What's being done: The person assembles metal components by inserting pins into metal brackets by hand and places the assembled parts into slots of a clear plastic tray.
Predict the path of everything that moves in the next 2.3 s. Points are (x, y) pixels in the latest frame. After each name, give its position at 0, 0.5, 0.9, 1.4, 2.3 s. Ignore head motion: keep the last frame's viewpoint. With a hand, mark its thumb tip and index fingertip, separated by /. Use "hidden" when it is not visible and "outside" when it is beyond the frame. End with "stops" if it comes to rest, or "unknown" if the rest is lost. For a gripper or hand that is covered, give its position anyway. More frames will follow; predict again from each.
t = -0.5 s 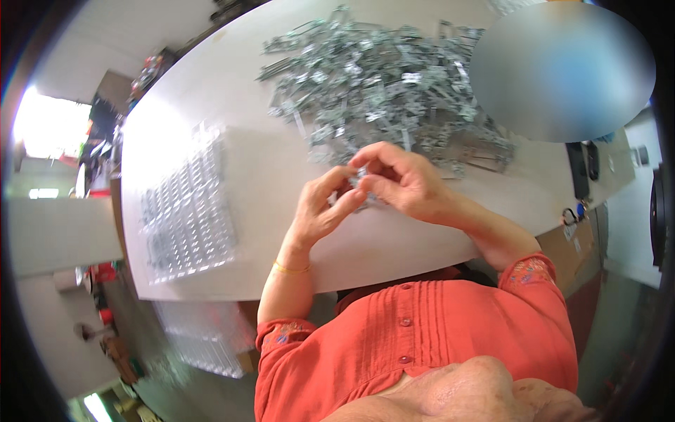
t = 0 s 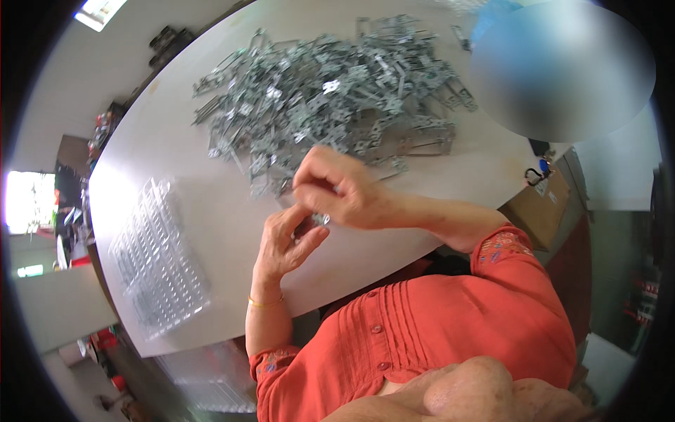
small metal bracket with pin: (314, 216) (283, 203) (285, 200) (289, 211) (325, 238)
left hand: (326, 230)/(314, 222) (270, 206)/(301, 203) (281, 209)/(298, 200) (290, 223)/(300, 205) (328, 247)/(329, 229)
right hand: (303, 193)/(303, 188) (308, 191)/(308, 191) (307, 191)/(303, 187) (297, 193)/(290, 198) (308, 179)/(320, 179)

